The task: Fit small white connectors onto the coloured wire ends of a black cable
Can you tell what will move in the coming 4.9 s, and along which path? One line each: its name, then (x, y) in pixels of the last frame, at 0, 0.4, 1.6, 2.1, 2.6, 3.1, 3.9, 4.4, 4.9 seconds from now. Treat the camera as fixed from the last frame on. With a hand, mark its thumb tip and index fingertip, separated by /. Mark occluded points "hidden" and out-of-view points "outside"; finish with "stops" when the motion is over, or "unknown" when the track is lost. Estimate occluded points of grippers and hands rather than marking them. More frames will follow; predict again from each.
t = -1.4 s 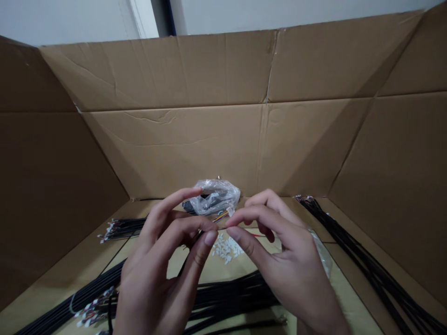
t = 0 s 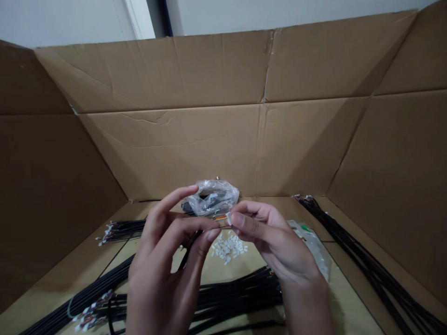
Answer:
small white connector: (229, 219) (224, 218) (222, 220) stops
left hand: (204, 228)/(219, 235) (201, 219)/(214, 225) (200, 220)/(212, 228) (202, 220)/(214, 228) (201, 221)/(214, 229) (198, 221)/(212, 229) (202, 218)/(214, 224) (200, 221)/(212, 226) (197, 221)/(213, 228)
right hand: (224, 215)/(229, 220) (217, 218)/(225, 223) (213, 221)/(222, 226) (215, 217)/(221, 228) (216, 217)/(220, 230) (216, 215)/(220, 229) (216, 217)/(220, 229) (217, 217)/(221, 229) (214, 219)/(218, 234)

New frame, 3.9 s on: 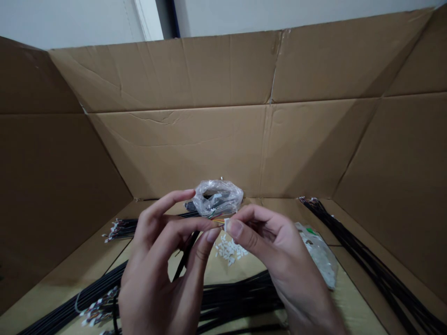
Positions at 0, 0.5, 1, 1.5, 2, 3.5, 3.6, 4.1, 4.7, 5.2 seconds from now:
black cable with coloured wire ends: (187, 252) (187, 252) (185, 252) (186, 252) (186, 252) (194, 238) (194, 238) (196, 240) (200, 257) (205, 244)
small white connector: (227, 224) (226, 225) (224, 225) (225, 226) (225, 226) (229, 232) (229, 232) (234, 228) (236, 222) (233, 226)
left hand: (206, 220)/(218, 227) (204, 223)/(216, 228) (201, 223)/(217, 231) (204, 223)/(218, 232) (203, 221)/(218, 229) (206, 222)/(225, 226) (203, 222)/(223, 226) (206, 228)/(219, 225) (182, 230)/(223, 233) (212, 232)/(222, 239)
right hand: (220, 220)/(224, 232) (221, 220)/(225, 232) (218, 222)/(222, 236) (218, 221)/(221, 236) (220, 223)/(222, 236) (227, 226)/(229, 242) (225, 224)/(229, 242) (230, 222)/(233, 238) (235, 217)/(236, 232) (235, 223)/(236, 240)

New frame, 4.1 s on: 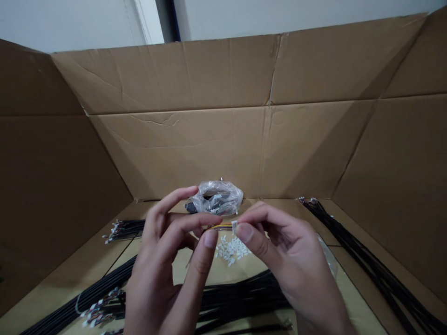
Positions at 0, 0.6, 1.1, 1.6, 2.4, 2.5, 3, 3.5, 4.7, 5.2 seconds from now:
black cable with coloured wire ends: (198, 239) (203, 255) (207, 243) (212, 238) (223, 232) (224, 233) (221, 236) (218, 235) (202, 257) (214, 269)
small white connector: (235, 227) (237, 221) (234, 225) (233, 227) (238, 222) (237, 224) (233, 227) (227, 226) (229, 219) (229, 227)
left hand: (207, 227)/(220, 225) (184, 229)/(224, 232) (213, 231)/(223, 238) (218, 227)/(224, 245) (217, 230)/(226, 237) (218, 229)/(226, 236) (215, 232)/(219, 253) (213, 232)/(217, 251) (195, 225)/(217, 233) (226, 223)/(238, 232)
right hand: (231, 221)/(234, 238) (236, 217)/(237, 231) (235, 223)/(236, 239) (236, 223)/(237, 240) (229, 220)/(232, 239) (227, 220)/(230, 241) (225, 223)/(227, 230) (222, 225)/(220, 228) (223, 214)/(223, 217) (226, 212)/(224, 219)

